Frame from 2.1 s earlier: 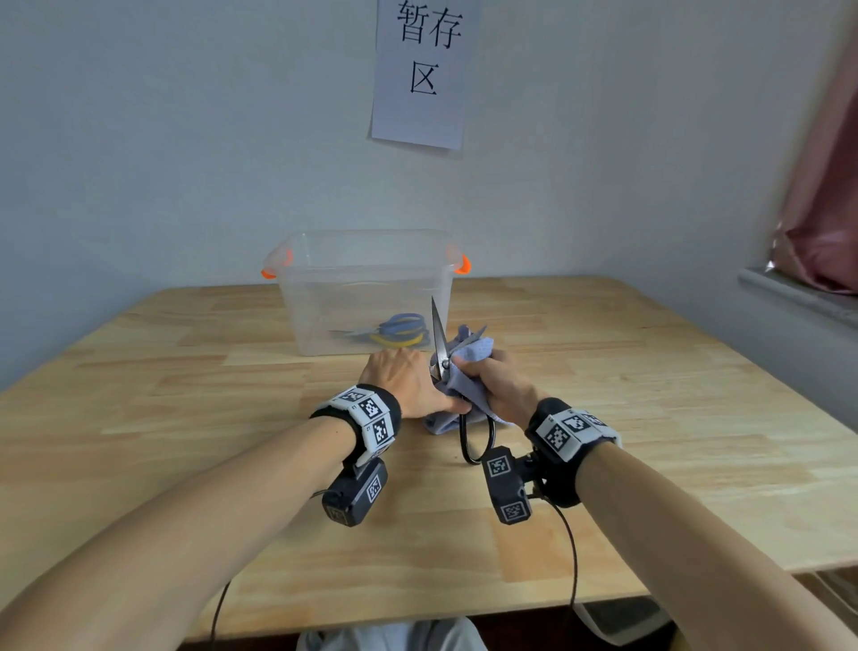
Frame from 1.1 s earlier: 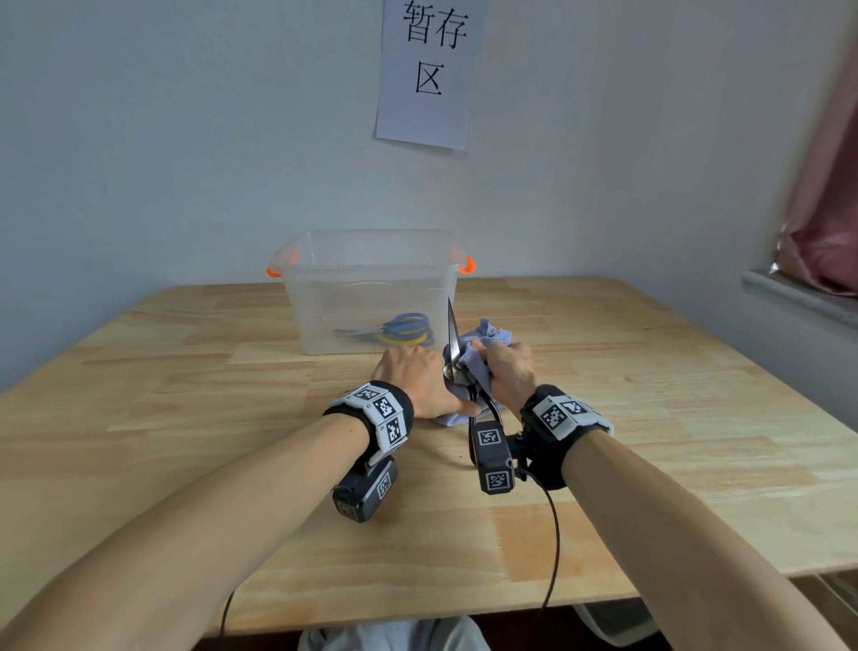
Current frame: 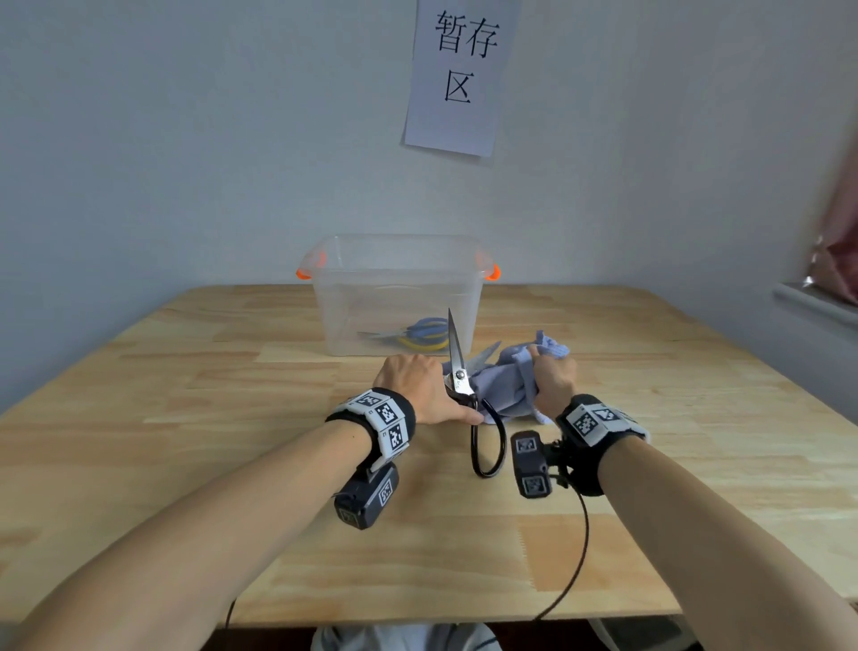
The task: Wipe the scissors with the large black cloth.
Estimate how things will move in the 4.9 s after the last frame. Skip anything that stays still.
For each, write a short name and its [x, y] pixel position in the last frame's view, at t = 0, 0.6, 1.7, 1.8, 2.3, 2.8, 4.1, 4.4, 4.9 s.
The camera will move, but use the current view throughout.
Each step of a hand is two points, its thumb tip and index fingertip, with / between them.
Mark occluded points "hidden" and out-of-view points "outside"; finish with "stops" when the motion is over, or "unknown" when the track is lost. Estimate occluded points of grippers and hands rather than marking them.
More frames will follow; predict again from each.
black-handled metal scissors: [465, 387] [474, 382] [475, 385] [473, 385] [480, 388] [485, 387] [442, 381] [432, 367] [437, 341]
light blue striped cloth: [511, 384] [514, 394] [515, 394] [514, 394] [517, 393] [518, 390] [499, 375] [501, 404] [512, 439]
left hand: [484, 418]/[430, 397] [496, 408]/[437, 393] [499, 410]/[451, 399] [498, 410]/[449, 399] [505, 414]/[450, 401] [512, 417]/[455, 401] [467, 410]/[412, 391] [457, 391]/[402, 385] [465, 350]/[412, 373]
right hand: [531, 352]/[529, 355] [492, 373]/[481, 368] [503, 378]/[493, 372] [502, 375]/[498, 373] [489, 364]/[477, 363] [486, 359]/[483, 369] [515, 339]/[507, 350] [491, 383]/[489, 381] [485, 351]/[475, 371]

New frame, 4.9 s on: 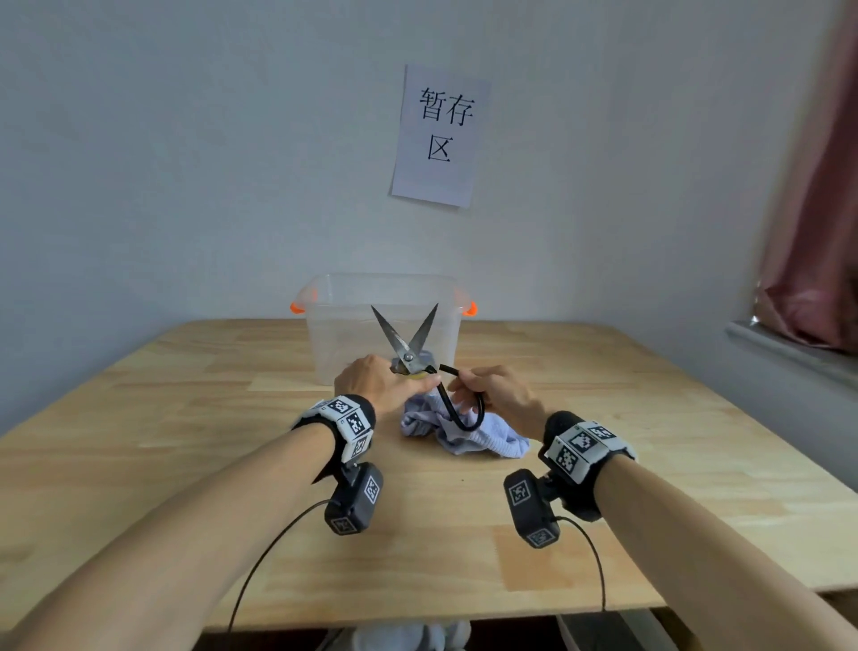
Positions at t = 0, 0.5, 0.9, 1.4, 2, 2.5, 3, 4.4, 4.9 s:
black-handled metal scissors: [418, 366] [420, 363] [433, 369] [431, 377] [427, 380] [422, 384] [423, 392] [450, 394] [458, 398]
light blue striped cloth: [464, 425] [464, 425] [464, 425] [464, 425] [464, 425] [464, 425] [472, 422] [470, 405] [466, 413]
left hand: [443, 374]/[396, 395] [448, 356]/[434, 377] [441, 365]/[431, 372] [418, 387]/[431, 388] [442, 380]/[412, 399] [445, 385]/[402, 409] [447, 397]/[402, 417] [478, 408]/[419, 415] [483, 413]/[425, 414]
right hand: [461, 375]/[452, 394] [457, 379]/[437, 399] [439, 415]/[430, 430] [468, 413]/[459, 416] [480, 401]/[472, 411] [493, 385]/[487, 405] [508, 439]/[528, 437] [474, 372]/[463, 384] [460, 380]/[469, 381]

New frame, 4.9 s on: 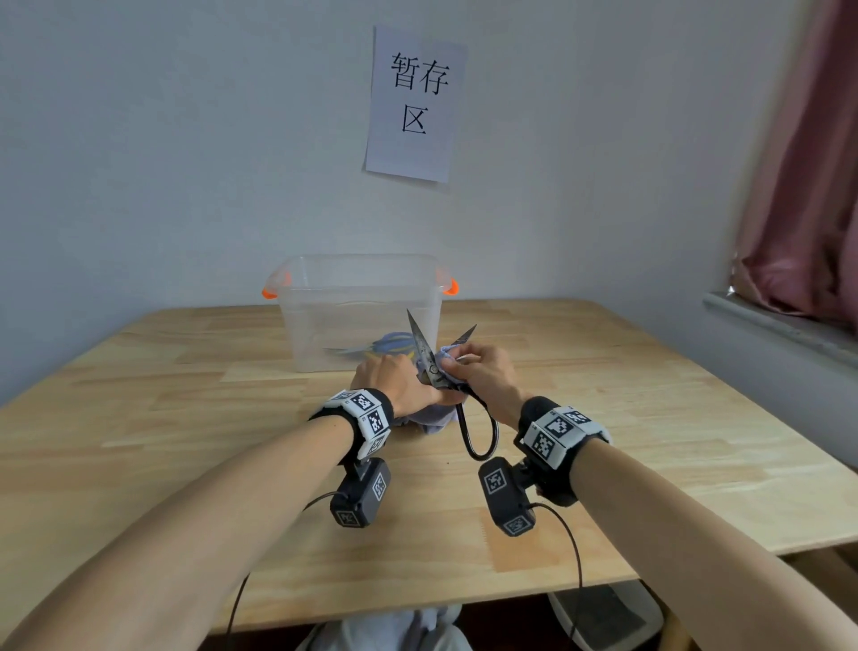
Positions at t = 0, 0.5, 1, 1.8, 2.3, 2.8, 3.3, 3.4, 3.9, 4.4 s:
black-handled metal scissors: [440, 380] [439, 384] [445, 388] [443, 392] [438, 398] [420, 395] [430, 393] [432, 392] [435, 391] [427, 388]
light blue striped cloth: [442, 400] [437, 413] [444, 416] [447, 409] [454, 393] [459, 397] [452, 414] [450, 415] [445, 420] [436, 420]
left hand: [466, 394]/[406, 398] [466, 403]/[411, 398] [472, 404]/[412, 407] [468, 408]/[421, 396] [460, 414]/[409, 403] [444, 411]/[387, 412] [455, 411]/[397, 410] [459, 411]/[402, 409] [460, 410]/[409, 406] [453, 402]/[402, 406]
right hand: [442, 362]/[451, 362] [432, 368]/[439, 386] [445, 363]/[447, 378] [448, 358]/[449, 380] [460, 356]/[460, 376] [483, 363]/[484, 380] [448, 383]/[446, 387] [445, 382]/[438, 385] [437, 380]/[434, 381] [446, 373]/[434, 390]

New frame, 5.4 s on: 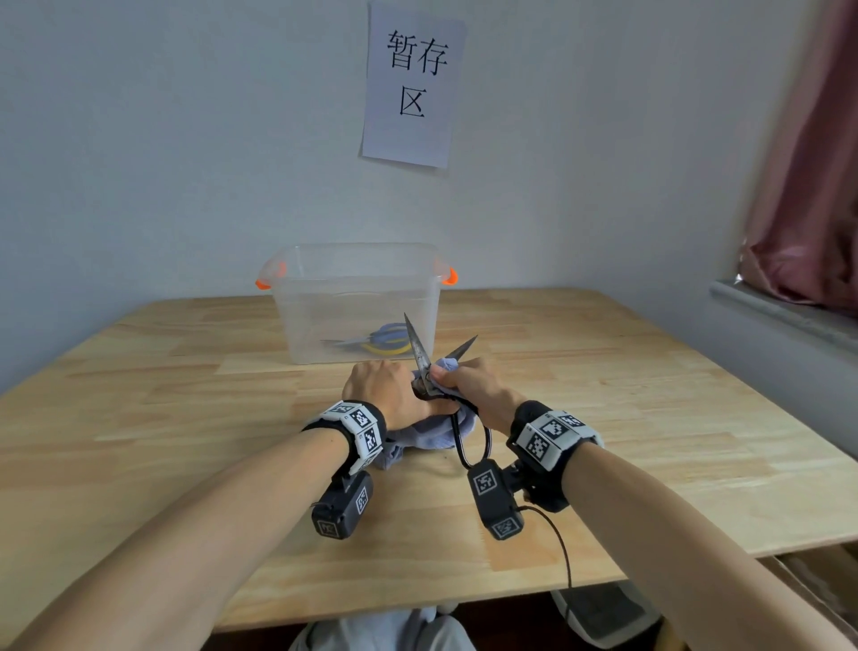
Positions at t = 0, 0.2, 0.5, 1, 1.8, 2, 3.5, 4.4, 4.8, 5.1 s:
black-handled metal scissors: [432, 387] [435, 385] [438, 386] [439, 384] [437, 387] [437, 388] [411, 382] [408, 319] [410, 319] [415, 315]
light blue striped cloth: [437, 423] [438, 424] [437, 425] [438, 423] [439, 420] [438, 420] [455, 409] stops
left hand: [457, 399]/[406, 403] [461, 399]/[411, 402] [461, 396]/[417, 402] [463, 398]/[419, 399] [459, 403]/[412, 396] [458, 404]/[410, 398] [433, 397]/[383, 404] [430, 321]/[396, 346] [417, 312]/[410, 338] [399, 315]/[414, 335]
right hand: [430, 371]/[429, 385] [439, 369]/[435, 381] [441, 366]/[439, 377] [445, 361]/[441, 369] [449, 357]/[447, 366] [450, 357]/[447, 365] [476, 380]/[480, 376] [456, 325]/[437, 343] [451, 329]/[435, 343] [447, 333]/[441, 331]

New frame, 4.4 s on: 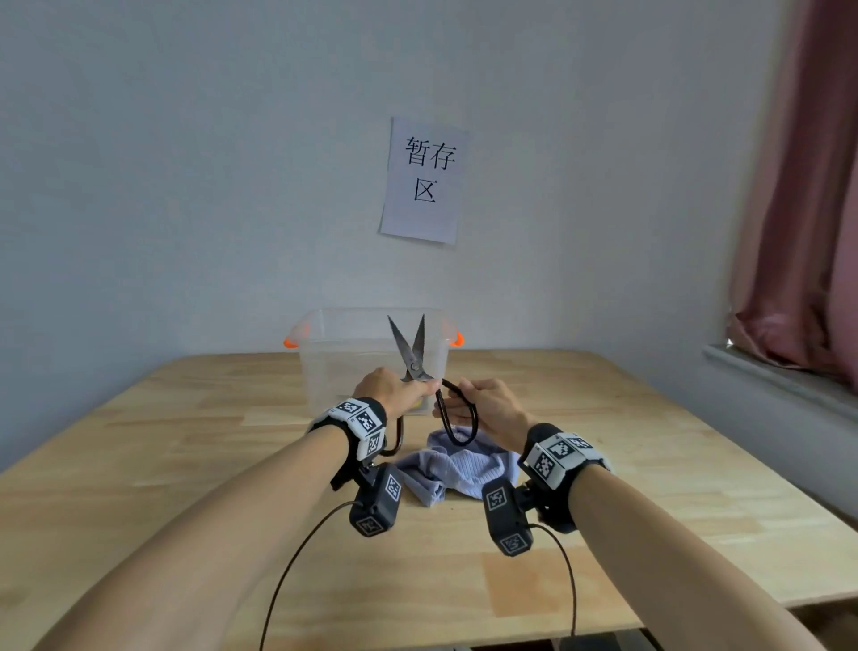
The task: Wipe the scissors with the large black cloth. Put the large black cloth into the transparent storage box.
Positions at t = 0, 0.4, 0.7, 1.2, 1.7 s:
black-handled metal scissors: [421, 378] [422, 378] [427, 374] [435, 372] [429, 332]
left hand: [440, 380]/[410, 402] [428, 372]/[422, 395] [413, 374]/[425, 392] [423, 379]/[441, 392] [413, 327]/[420, 305]
right hand: [463, 384]/[446, 400] [458, 388]/[444, 400] [455, 391]/[449, 389] [438, 410]/[451, 396] [451, 358]/[455, 345]

